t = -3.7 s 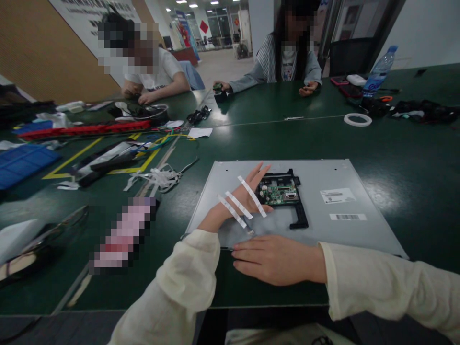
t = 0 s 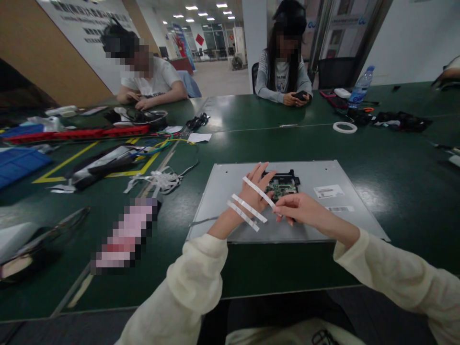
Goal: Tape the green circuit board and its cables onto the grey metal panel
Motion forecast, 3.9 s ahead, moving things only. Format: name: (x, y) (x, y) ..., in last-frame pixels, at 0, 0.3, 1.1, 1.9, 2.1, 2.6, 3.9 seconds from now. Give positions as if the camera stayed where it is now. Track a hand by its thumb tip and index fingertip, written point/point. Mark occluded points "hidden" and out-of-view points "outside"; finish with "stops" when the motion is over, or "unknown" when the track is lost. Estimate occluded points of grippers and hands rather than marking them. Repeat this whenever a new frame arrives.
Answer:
white tape strip: (260, 193) (276, 182) (296, 172) stops
white tape strip: (243, 216) (243, 212) (261, 193) stops
white tape strip: (249, 208) (248, 203) (266, 186) stops
left hand: (270, 192)/(275, 173) (264, 188)/(268, 172) (284, 172)/(287, 168) (285, 175)/(287, 172) (285, 176)/(286, 171) (285, 176)/(286, 171) (281, 175)/(282, 168)
right hand: (272, 211)/(274, 217) (293, 190)/(293, 194) (299, 180)/(303, 188) (301, 185)/(304, 188) (301, 185)/(305, 186) (312, 183)/(313, 173) (311, 179)/(310, 168)

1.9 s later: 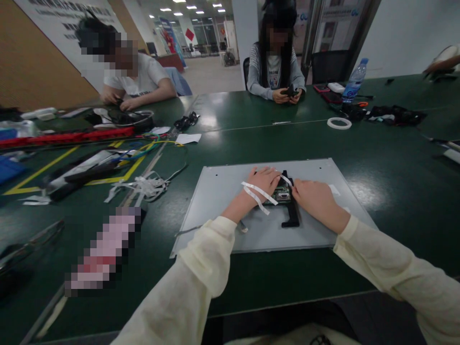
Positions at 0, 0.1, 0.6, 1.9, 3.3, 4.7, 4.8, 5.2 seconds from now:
white tape strip: (257, 200) (256, 200) (257, 199) (257, 199) (258, 199) (270, 204) (272, 201) (286, 204)
white tape strip: (260, 192) (259, 191) (259, 190) (259, 190) (259, 190) (266, 191) (261, 187) (246, 206)
left hand: (278, 178)/(280, 174) (278, 178)/(279, 173) (278, 179)/(280, 173) (274, 178)/(275, 169) (275, 175)/(272, 158) (282, 164)/(279, 146) (277, 159)/(274, 142) (274, 176)/(279, 173)
right hand: (295, 187)/(299, 191) (295, 187)/(300, 189) (306, 185)/(307, 175) (305, 181)/(304, 169) (292, 191)/(286, 190) (281, 212)/(280, 218) (285, 213)/(284, 217) (301, 199)/(306, 207)

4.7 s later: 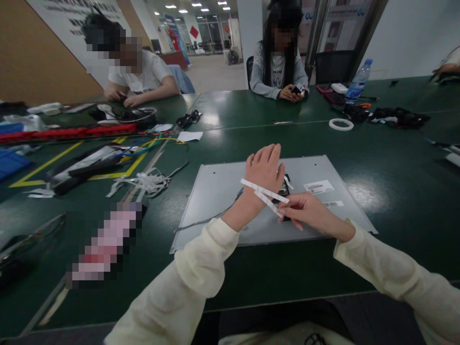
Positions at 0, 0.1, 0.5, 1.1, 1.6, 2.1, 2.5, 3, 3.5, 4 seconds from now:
white tape strip: (269, 203) (271, 201) (286, 205) (281, 209) (280, 213) (280, 216) (280, 218) (288, 212) (285, 208) (290, 208)
white tape strip: (264, 191) (260, 186) (245, 205) (178, 272) (50, 323) outside (215, 329) (284, 282) (288, 273) (277, 264)
left hand: (281, 164)/(279, 146) (277, 158)/(274, 141) (273, 176)/(278, 173) (207, 219)/(208, 198) (91, 258)/(67, 239) (76, 267)/(55, 248) (240, 257)/(236, 226) (298, 239)/(287, 212) (304, 234)/(287, 211) (296, 231)/(287, 211)
right hand: (279, 212)/(278, 217) (282, 213)/(282, 216) (299, 199)/(304, 207) (296, 207)/(305, 213) (298, 212)/(305, 216) (297, 211)/(305, 215) (297, 209)/(304, 213) (299, 205)/(307, 211) (296, 204)/(306, 209) (303, 202)/(310, 202)

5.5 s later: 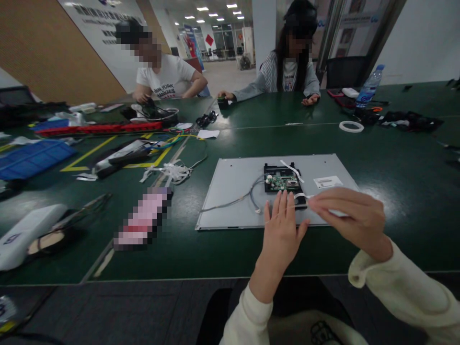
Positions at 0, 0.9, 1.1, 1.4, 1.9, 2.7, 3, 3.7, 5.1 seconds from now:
white tape strip: (308, 197) (252, 180) (251, 179) (251, 180) (252, 180) (253, 180) (254, 183) stops
left hand: (305, 221)/(296, 196) (256, 212)/(255, 191) (253, 210)/(254, 188) (243, 204)/(249, 189) (243, 190)/(245, 181) (251, 175)/(254, 172) (254, 179)/(257, 171) (252, 173)/(242, 155) (246, 172)/(241, 159)
right hand: (315, 209)/(310, 208) (260, 188)/(259, 188) (260, 188)/(259, 189) (260, 189)/(261, 192) (267, 177)/(263, 177) (259, 191)/(256, 192) (259, 194)/(256, 195) (258, 214)/(252, 205) (260, 228)/(247, 214)

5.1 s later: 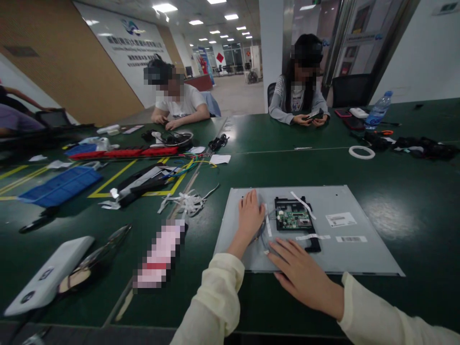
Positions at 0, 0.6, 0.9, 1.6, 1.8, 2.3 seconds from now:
right hand: (279, 274)/(266, 257) (280, 274)/(268, 256) (281, 273)/(269, 256) (284, 276)/(270, 260) (307, 244)/(296, 228) (318, 281)/(295, 246)

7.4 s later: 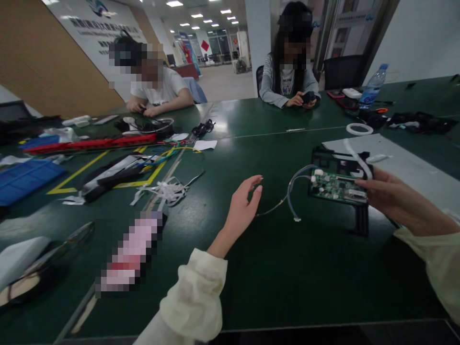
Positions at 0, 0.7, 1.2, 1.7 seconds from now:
green circuit board in black bracket with cables: (339, 186) (288, 213) stops
white tape strip: (358, 159) (299, 193) (298, 197) (298, 197)
left hand: (260, 188)/(263, 178) (269, 198)/(268, 197) (265, 200)/(265, 202) (265, 201)/(265, 203)
right hand: (354, 183)/(351, 173) (306, 201)/(297, 190) unknown

